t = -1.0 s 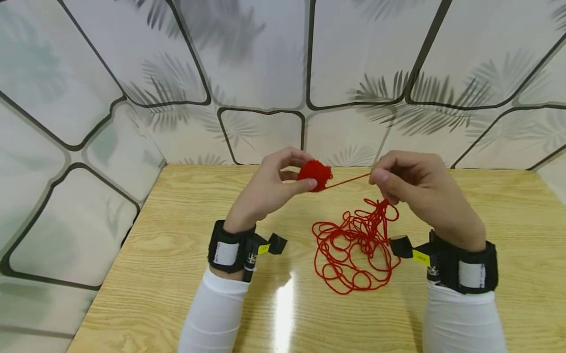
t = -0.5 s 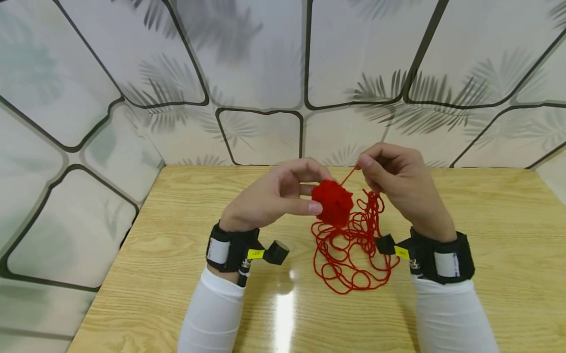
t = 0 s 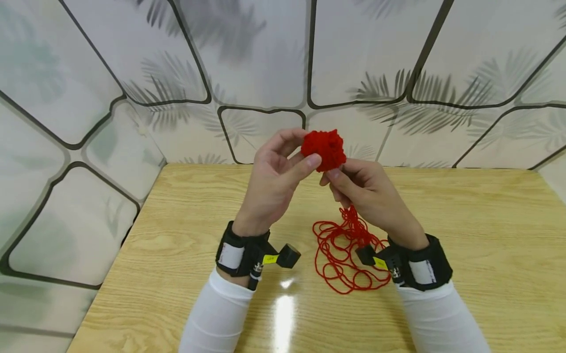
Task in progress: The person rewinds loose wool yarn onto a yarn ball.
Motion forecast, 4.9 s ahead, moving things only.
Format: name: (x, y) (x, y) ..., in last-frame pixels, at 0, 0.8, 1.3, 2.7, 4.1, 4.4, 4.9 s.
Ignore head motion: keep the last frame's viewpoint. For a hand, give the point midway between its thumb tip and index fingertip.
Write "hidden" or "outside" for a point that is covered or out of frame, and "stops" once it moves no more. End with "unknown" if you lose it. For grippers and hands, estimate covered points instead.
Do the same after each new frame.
red yarn ball: (324, 150) (198, 115) (182, 114) (322, 163) (320, 163) (331, 181) (337, 162)
left hand: (314, 148) (191, 115) (178, 115) (323, 158) (325, 157) (333, 175) (328, 158)
right hand: (327, 180) (340, 191) (364, 204) (346, 178) (327, 189) (346, 174) (341, 176)

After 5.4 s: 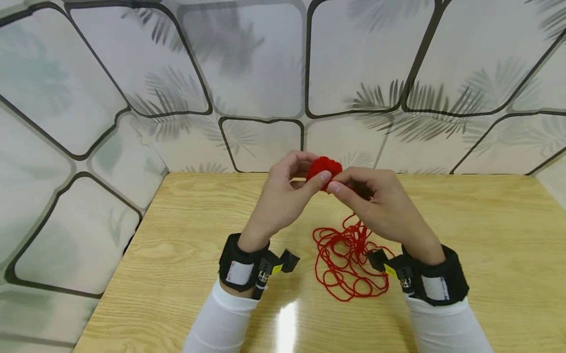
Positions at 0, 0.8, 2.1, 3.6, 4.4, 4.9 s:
red yarn ball: (325, 174) (323, 160) (335, 175) (316, 149) (342, 199) (308, 150)
left hand: (325, 168) (316, 155) (325, 167) (309, 144) (341, 188) (305, 149)
right hand: (331, 191) (326, 194) (343, 184) (337, 189) (352, 176) (333, 190)

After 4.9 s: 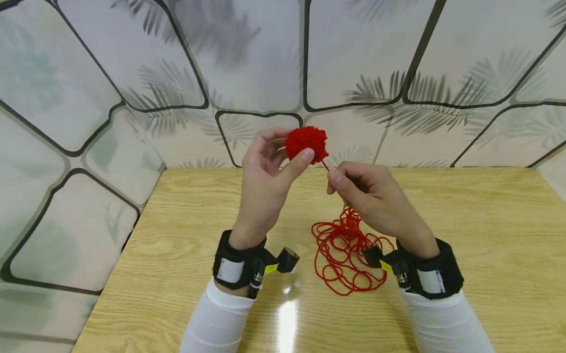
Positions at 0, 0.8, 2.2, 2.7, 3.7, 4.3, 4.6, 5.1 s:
red yarn ball: (306, 145) (333, 186) (322, 175) (314, 155) (310, 170) (330, 198) (324, 198) (323, 182)
loose red yarn: (348, 251) (346, 251) (345, 251) (343, 251) (342, 248) (343, 244) stops
left hand: (302, 144) (333, 173) (327, 167) (310, 148) (316, 166) (337, 186) (332, 193) (332, 184)
right hand: (332, 185) (353, 169) (343, 177) (323, 201) (339, 185) (350, 172) stops

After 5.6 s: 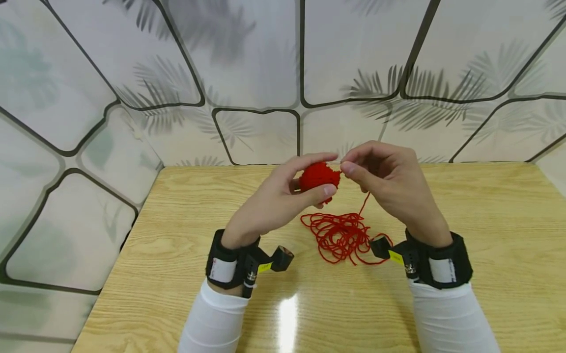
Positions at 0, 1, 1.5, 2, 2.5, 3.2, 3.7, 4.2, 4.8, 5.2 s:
red yarn ball: (319, 181) (324, 176) (319, 168) (320, 169) (333, 178) (337, 180) (329, 190) (315, 165) (307, 152) (326, 192)
left hand: (333, 172) (324, 170) (317, 158) (317, 154) (327, 162) (333, 168) (333, 180) (312, 153) (300, 137) (323, 172)
right hand: (345, 167) (344, 166) (345, 166) (343, 168) (344, 167) (345, 164) (345, 165) (338, 177) (324, 188) (333, 174)

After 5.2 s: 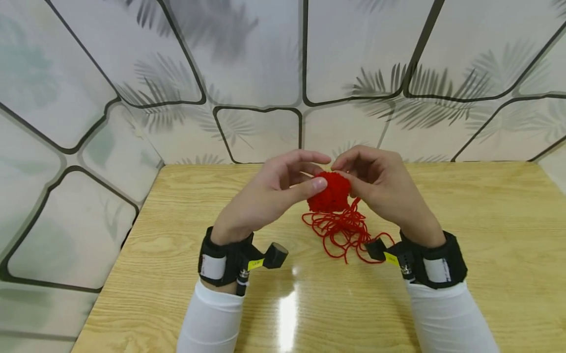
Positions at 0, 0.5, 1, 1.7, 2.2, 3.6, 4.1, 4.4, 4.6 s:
red yarn ball: (329, 192) (321, 181) (312, 155) (331, 208) (323, 194) (311, 160) (326, 167) (316, 150) (313, 144)
left hand: (326, 172) (322, 168) (304, 144) (329, 195) (322, 182) (300, 146) (316, 155) (312, 150) (310, 145)
right hand: (335, 174) (335, 179) (326, 197) (332, 179) (331, 183) (329, 191) (335, 176) (328, 183) (325, 188)

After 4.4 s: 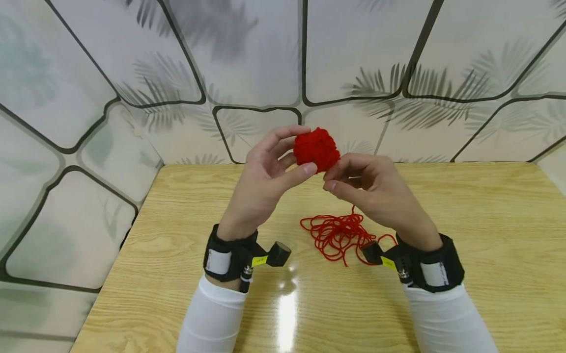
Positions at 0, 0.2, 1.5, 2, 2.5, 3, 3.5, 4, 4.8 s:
red yarn ball: (316, 150) (312, 144) (331, 188) (336, 192) (327, 154) (315, 154) (340, 182) (346, 189) (350, 193)
left hand: (311, 149) (309, 145) (333, 183) (336, 187) (319, 155) (320, 153) (337, 179) (348, 180) (355, 191)

